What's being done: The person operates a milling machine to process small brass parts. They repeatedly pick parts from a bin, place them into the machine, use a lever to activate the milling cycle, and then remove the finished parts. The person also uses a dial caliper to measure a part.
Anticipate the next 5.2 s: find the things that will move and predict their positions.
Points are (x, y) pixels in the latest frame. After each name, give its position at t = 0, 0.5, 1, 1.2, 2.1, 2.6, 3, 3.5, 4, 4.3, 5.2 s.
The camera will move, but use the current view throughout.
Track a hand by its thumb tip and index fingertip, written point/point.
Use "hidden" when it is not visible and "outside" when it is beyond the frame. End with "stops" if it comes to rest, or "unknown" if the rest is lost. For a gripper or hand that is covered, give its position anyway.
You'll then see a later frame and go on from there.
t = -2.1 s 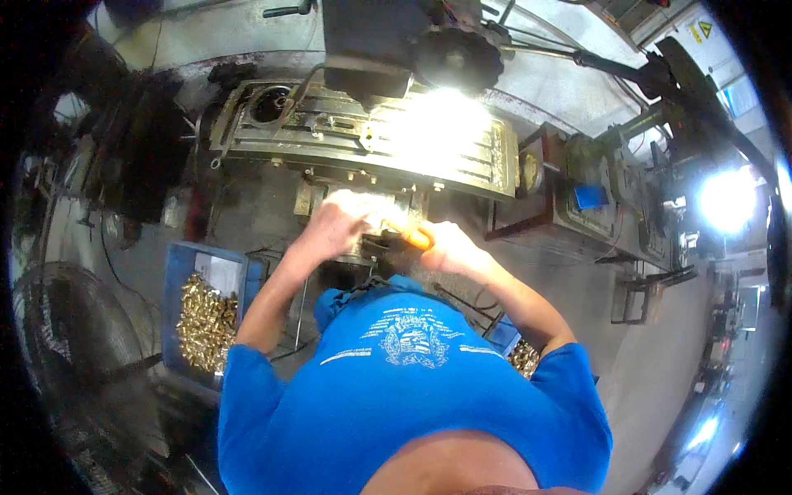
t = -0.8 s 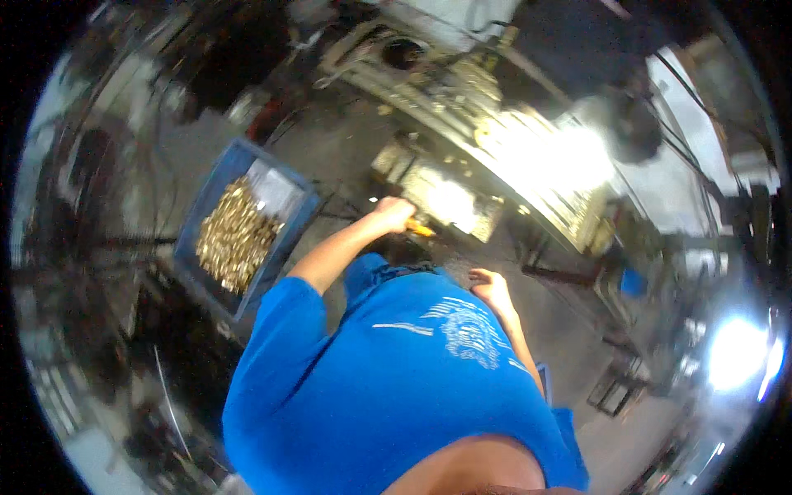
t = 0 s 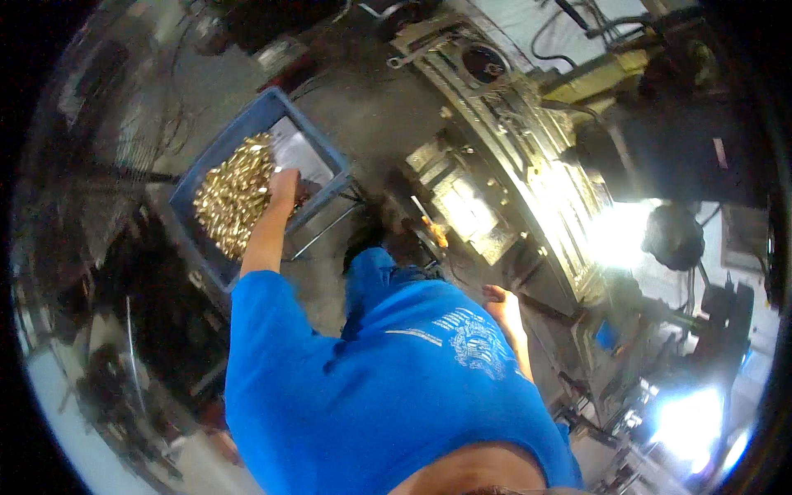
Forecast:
long black machine lever: (718, 336) (718, 336) (718, 336) (718, 336) (718, 336) (718, 336) (718, 336) (718, 336) (718, 336) (636, 362) (572, 324)
small brass part: hidden hidden (477, 238) (496, 257) (505, 264) (507, 259) (534, 163) (530, 158) (523, 164) (527, 170) (524, 163)
left hand: (293, 181)/(294, 183) (282, 169)/(277, 171) (476, 222)/(480, 218) (501, 243)/(502, 242) (509, 257)/(508, 253) (507, 257)/(516, 250) (529, 171)/(526, 168) (533, 168)/(527, 161) (528, 175)/(508, 165) (530, 177)/(518, 169) (532, 171)/(510, 167)
right hand: (487, 306)/(487, 288) (479, 319)/(483, 304) (496, 271)/(487, 233) (513, 285)/(504, 250) (510, 286)/(511, 257) (509, 278)/(517, 253) (505, 320)/(509, 301) (546, 346)/(555, 325) unknown

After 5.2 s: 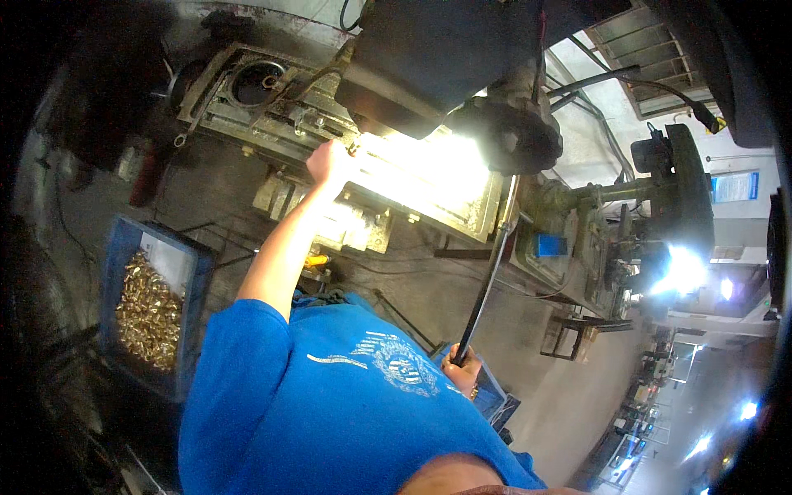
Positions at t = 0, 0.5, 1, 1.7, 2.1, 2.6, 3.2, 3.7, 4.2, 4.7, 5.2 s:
long black machine lever: (491, 270) (480, 262) (473, 254) (469, 246) stops
right hand: (444, 361)/(452, 355) (435, 347)/(442, 342) (431, 337)/(437, 335) (428, 327)/(434, 328) (426, 324)/(432, 325) (426, 321)/(431, 322) (425, 319)/(430, 319) stops

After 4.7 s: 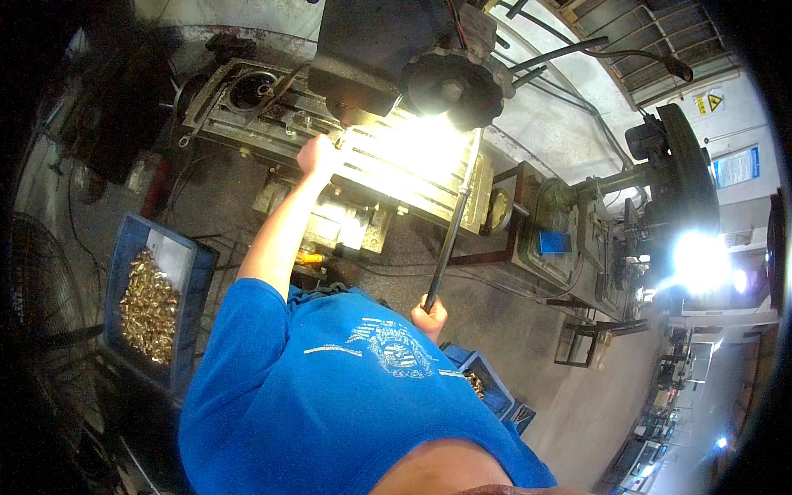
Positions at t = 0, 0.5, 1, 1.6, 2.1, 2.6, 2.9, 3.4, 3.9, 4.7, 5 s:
yellow-handled hand tool: (306, 259) (306, 259) (306, 259) (306, 259) (306, 259) (306, 259) (306, 259) (297, 256) (354, 287) (330, 250) (303, 261)
long black machine lever: (453, 226) (451, 226) (451, 223) (646, 157) stops
small brass part: (339, 141) (337, 141) (338, 141) (337, 143) (344, 140) (406, 269) (420, 309) hidden hidden hidden hidden
left hand: (351, 143)/(327, 152) (351, 141)/(325, 153) (352, 142)/(326, 152) (351, 146)/(328, 153) (349, 143)/(343, 142) (404, 267)/(399, 260) (398, 301)/(404, 290) (285, 263)/(281, 253) (346, 289)/(345, 277) (322, 260)/(329, 234) (299, 264)/(297, 258)
right hand: (417, 309)/(422, 311) (416, 308)/(423, 311) (414, 301)/(421, 304) (558, 415)/(539, 383) (495, 375)/(477, 347) (424, 320)/(416, 297) (420, 327)/(413, 309) (445, 372)/(457, 360) (366, 306)/(361, 292) (339, 257)/(335, 242) (343, 289)/(338, 263)

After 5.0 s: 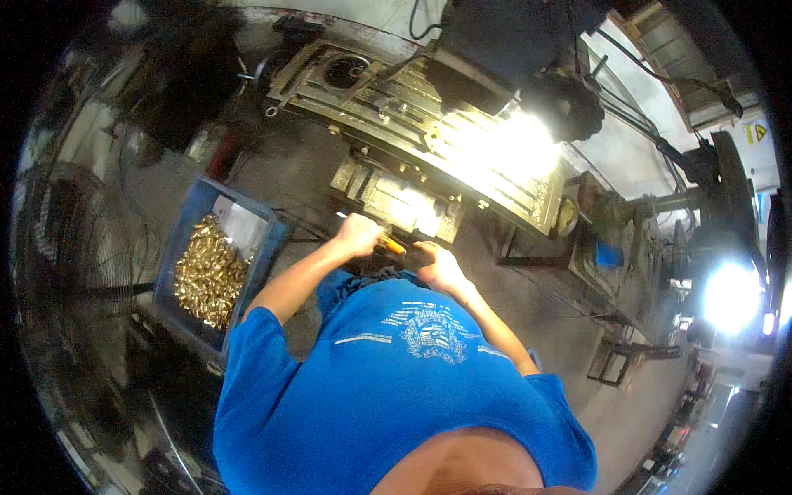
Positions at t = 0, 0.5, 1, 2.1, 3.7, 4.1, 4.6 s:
small brass part: hidden hidden hidden (341, 191) (431, 127) (424, 133) (425, 131)
left hand: (376, 243)/(375, 237) (358, 234)/(358, 225) (231, 249)/(233, 240) (329, 189)/(339, 188) (438, 134)/(434, 133) (436, 138)/(421, 134) (438, 141)/(414, 141)
right hand: (420, 271)/(417, 246) (434, 280)/(430, 263) (442, 273)/(437, 261) (402, 246)/(393, 203) (485, 304)/(491, 283) (617, 331)/(644, 301) unknown

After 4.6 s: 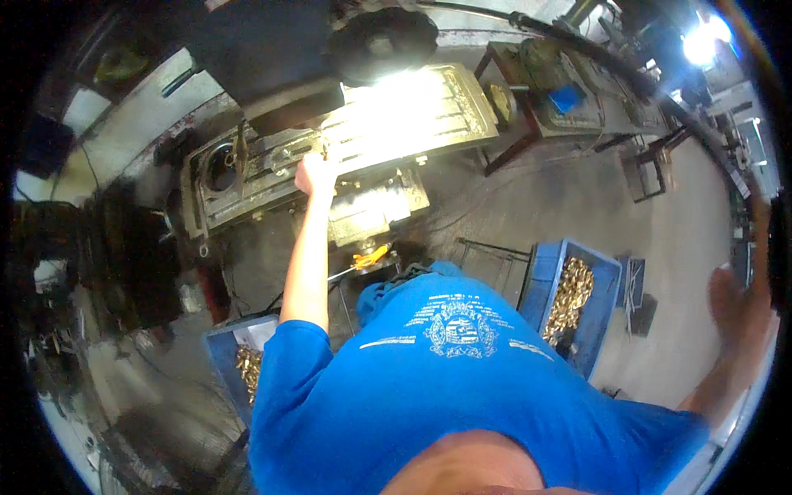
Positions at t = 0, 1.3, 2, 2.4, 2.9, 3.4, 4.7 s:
long black machine lever: (643, 87) (406, 171) (483, 153) (508, 151) (496, 147) (483, 146) (475, 144)
left hand: (340, 145)/(323, 162) (318, 150)/(314, 171) (334, 145)/(321, 167) stops

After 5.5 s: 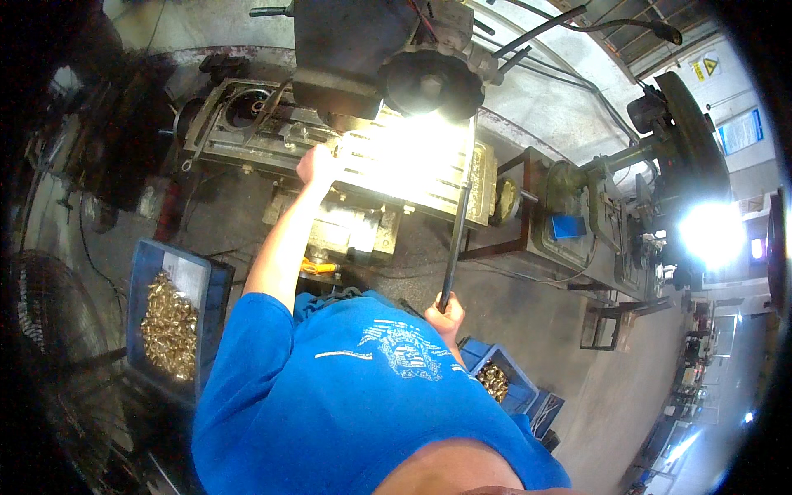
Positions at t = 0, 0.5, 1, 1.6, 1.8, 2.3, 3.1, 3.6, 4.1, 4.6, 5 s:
long black machine lever: (460, 220) (459, 219) (459, 219) (459, 217) (459, 217) (459, 217) (457, 216) (468, 226) (632, 271) hidden hidden
left hand: (351, 150)/(326, 160) (350, 149)/(326, 161) (350, 150)/(326, 161) (350, 151)/(326, 160) (349, 152)/(325, 160) (351, 149)/(326, 161) (350, 149)/(325, 160) (350, 151)/(326, 161) (347, 150)/(325, 160) (334, 152)/(327, 150) (348, 149)/(340, 146)
right hand: (433, 306)/(439, 307) (433, 305)/(439, 306) (433, 304)/(439, 306) (432, 303)/(438, 304) (431, 303)/(438, 304) (433, 302)/(438, 304) (430, 297)/(437, 300) (442, 323)/(447, 321) outside outside (524, 427)/(490, 399)

